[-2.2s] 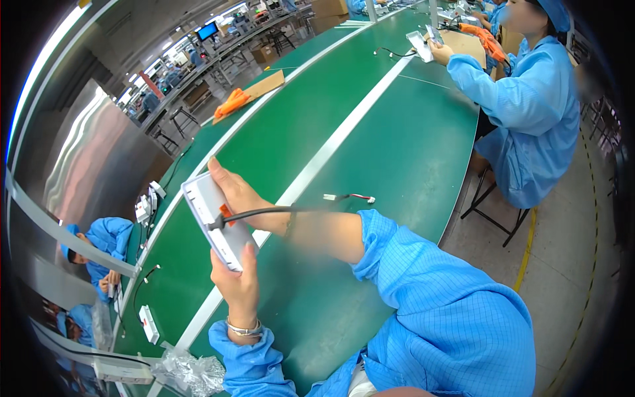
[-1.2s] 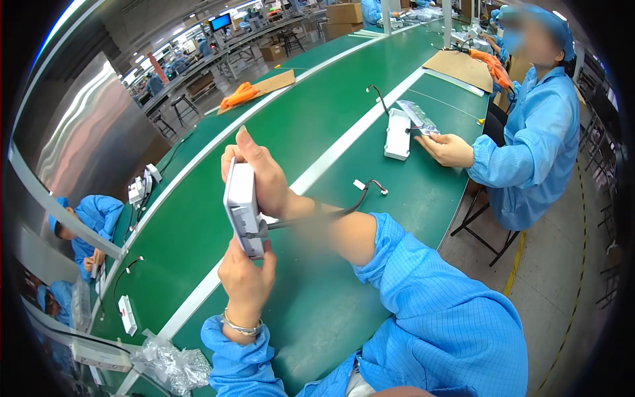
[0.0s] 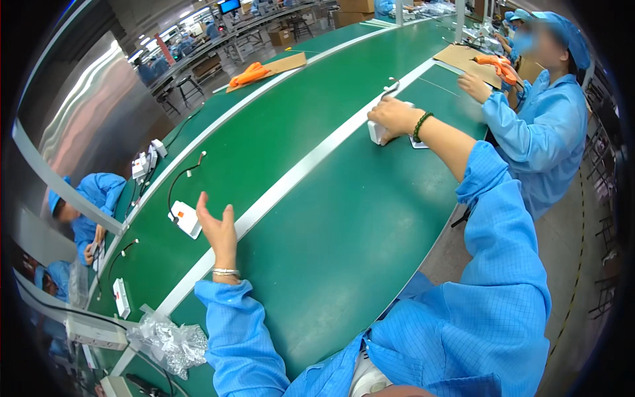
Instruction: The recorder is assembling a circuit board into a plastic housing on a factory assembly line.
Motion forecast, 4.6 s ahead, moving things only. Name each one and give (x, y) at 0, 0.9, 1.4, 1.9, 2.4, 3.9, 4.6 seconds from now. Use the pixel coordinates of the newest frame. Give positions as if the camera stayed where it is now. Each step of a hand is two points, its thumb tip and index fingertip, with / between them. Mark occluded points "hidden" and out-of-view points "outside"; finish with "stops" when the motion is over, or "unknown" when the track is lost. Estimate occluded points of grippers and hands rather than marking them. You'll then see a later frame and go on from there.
white plastic housing with wired circuit board cover: (381, 129) (192, 186) (135, 282) (173, 236) (194, 225) (189, 240) (175, 240)
left hand: (226, 206)/(201, 194) (238, 212)/(246, 232) (257, 212)/(235, 177) (223, 188)/(226, 191) (217, 185)/(225, 193) (188, 204)/(223, 176) (229, 187)/(235, 167)
right hand: (388, 144)/(374, 121) (274, 118)/(250, 114) (228, 172)/(223, 175) (312, 177)/(325, 169) (268, 211)/(274, 184) (247, 177)/(241, 151) (246, 167)/(242, 136)

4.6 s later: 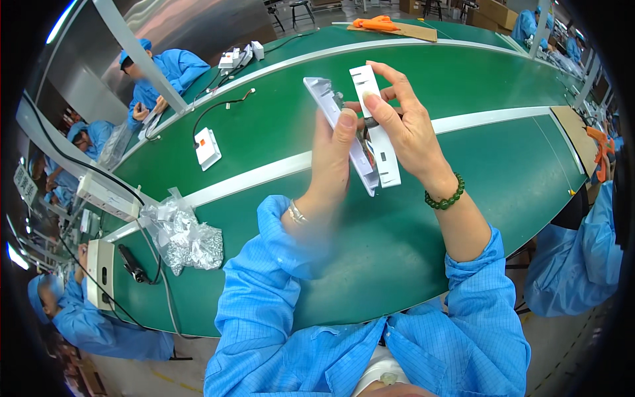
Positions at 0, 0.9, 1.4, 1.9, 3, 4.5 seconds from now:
white plastic housing with wired circuit board cover: (371, 129) (363, 135) (357, 136) (348, 153) (415, 150) (278, 103)
left hand: (341, 112)/(349, 97) (350, 112)/(345, 95) (348, 112)/(345, 94) (409, 182)/(348, 99) (406, 189)/(395, 167) (311, 121)/(302, 117)
right hand: (369, 101)/(372, 71) (364, 104)/(369, 81) (368, 108)/(364, 83) (394, 120)/(359, 80) (451, 80)/(413, 109) (408, 100)/(405, 115)

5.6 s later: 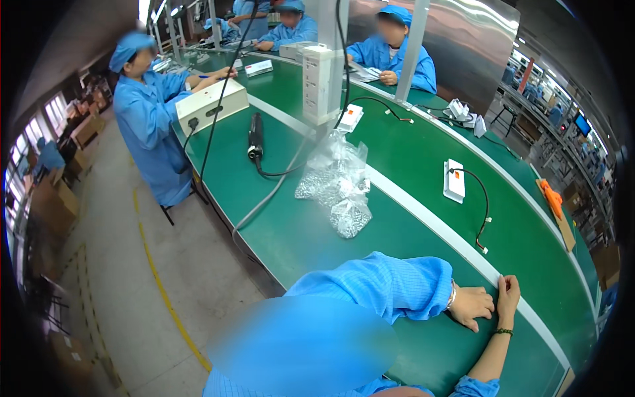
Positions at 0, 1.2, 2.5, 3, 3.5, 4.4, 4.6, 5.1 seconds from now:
left hand: (471, 332)/(487, 318) (465, 320)/(483, 310) unknown
right hand: (503, 278)/(504, 283) (492, 271)/(494, 274) stops

